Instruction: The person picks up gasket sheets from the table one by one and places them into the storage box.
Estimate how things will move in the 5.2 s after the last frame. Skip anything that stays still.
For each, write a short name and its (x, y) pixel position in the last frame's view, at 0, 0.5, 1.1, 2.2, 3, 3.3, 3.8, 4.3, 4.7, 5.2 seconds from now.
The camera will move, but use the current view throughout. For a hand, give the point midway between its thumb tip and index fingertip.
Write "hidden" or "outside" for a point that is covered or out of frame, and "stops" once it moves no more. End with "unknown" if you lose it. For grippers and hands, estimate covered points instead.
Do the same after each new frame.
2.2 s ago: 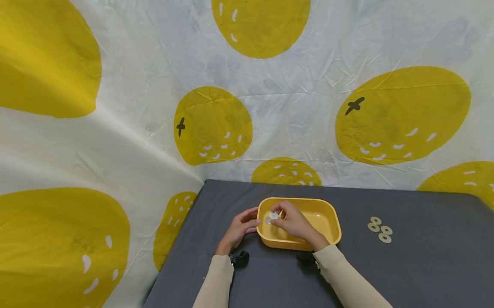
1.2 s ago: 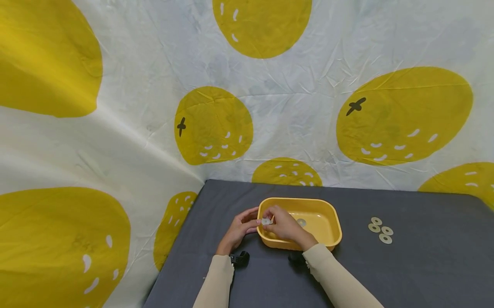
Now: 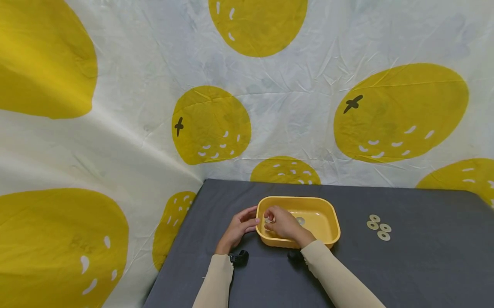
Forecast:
round metal washer gasket: (385, 228) (385, 228) (385, 228) (385, 228) (385, 228) (385, 226) (387, 226) (391, 226) (396, 224) (393, 217)
right hand: (270, 223) (274, 212) (315, 202) (391, 215) (393, 226) (393, 227) (395, 227) (394, 225) (399, 223) (396, 219)

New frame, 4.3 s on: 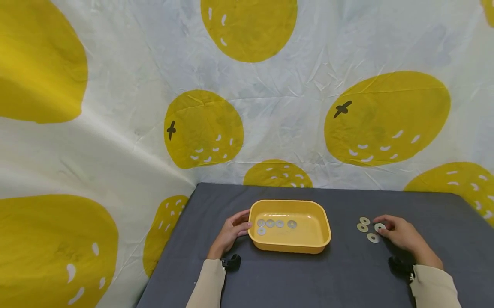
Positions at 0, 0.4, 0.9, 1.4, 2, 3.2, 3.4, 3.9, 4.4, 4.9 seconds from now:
round metal washer gasket: (380, 228) (384, 226) (381, 219) (373, 215) (365, 211) (360, 208) (357, 209) (346, 211) (336, 212) (329, 214)
right hand: (383, 227) (387, 225) (385, 220) (377, 217) (369, 214) (364, 210) (361, 211) (350, 212) (339, 215) (332, 216)

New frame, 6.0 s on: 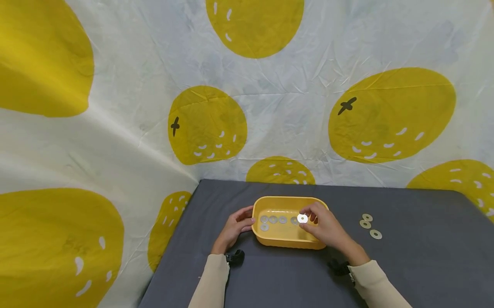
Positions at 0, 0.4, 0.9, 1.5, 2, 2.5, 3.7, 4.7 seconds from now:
round metal washer gasket: (303, 218) (290, 217) (278, 216) (274, 219) (274, 223) (274, 224) (274, 230) (274, 230)
right hand: (306, 221) (293, 221) (280, 219) (277, 222) (276, 225) (277, 227) (314, 204) (374, 210)

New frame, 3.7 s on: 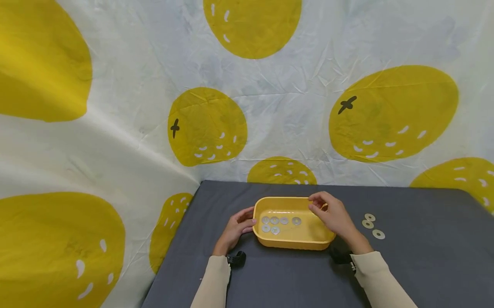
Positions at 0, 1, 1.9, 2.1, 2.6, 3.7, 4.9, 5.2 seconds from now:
round metal washer gasket: (370, 217) (370, 217) (368, 217) (369, 217) (374, 219) (378, 209) (363, 203) (359, 203)
right hand: (315, 204) (377, 210) (376, 216) (377, 217) (381, 220) (383, 211) (366, 205) (362, 205)

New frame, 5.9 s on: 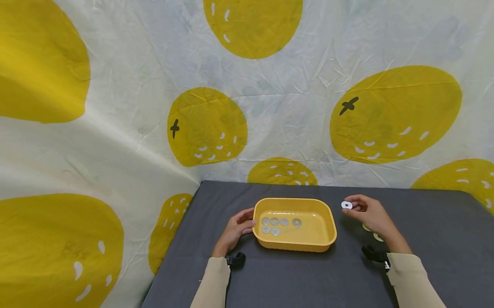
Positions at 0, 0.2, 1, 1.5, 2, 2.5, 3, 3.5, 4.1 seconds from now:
round metal washer gasket: (347, 204) (344, 205) (331, 205) (327, 205) (319, 209) (313, 212) (309, 215) (305, 218) (300, 219)
right hand: (350, 207) (347, 206) (335, 207) (331, 207) (323, 212) (317, 216) (313, 218) (309, 220) (303, 222)

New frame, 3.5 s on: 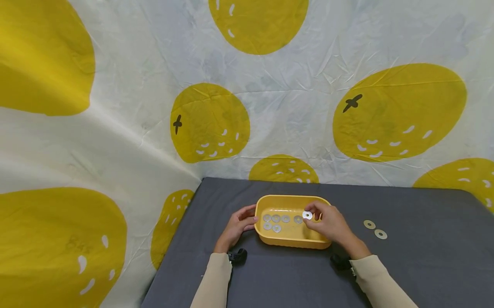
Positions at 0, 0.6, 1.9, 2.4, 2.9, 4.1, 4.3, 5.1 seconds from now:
round metal washer gasket: (307, 215) (302, 216) (287, 220) (288, 222) (287, 224) (288, 229) stops
right hand: (311, 217) (305, 219) (291, 223) (290, 225) (290, 227) (339, 202) (356, 206) (375, 223)

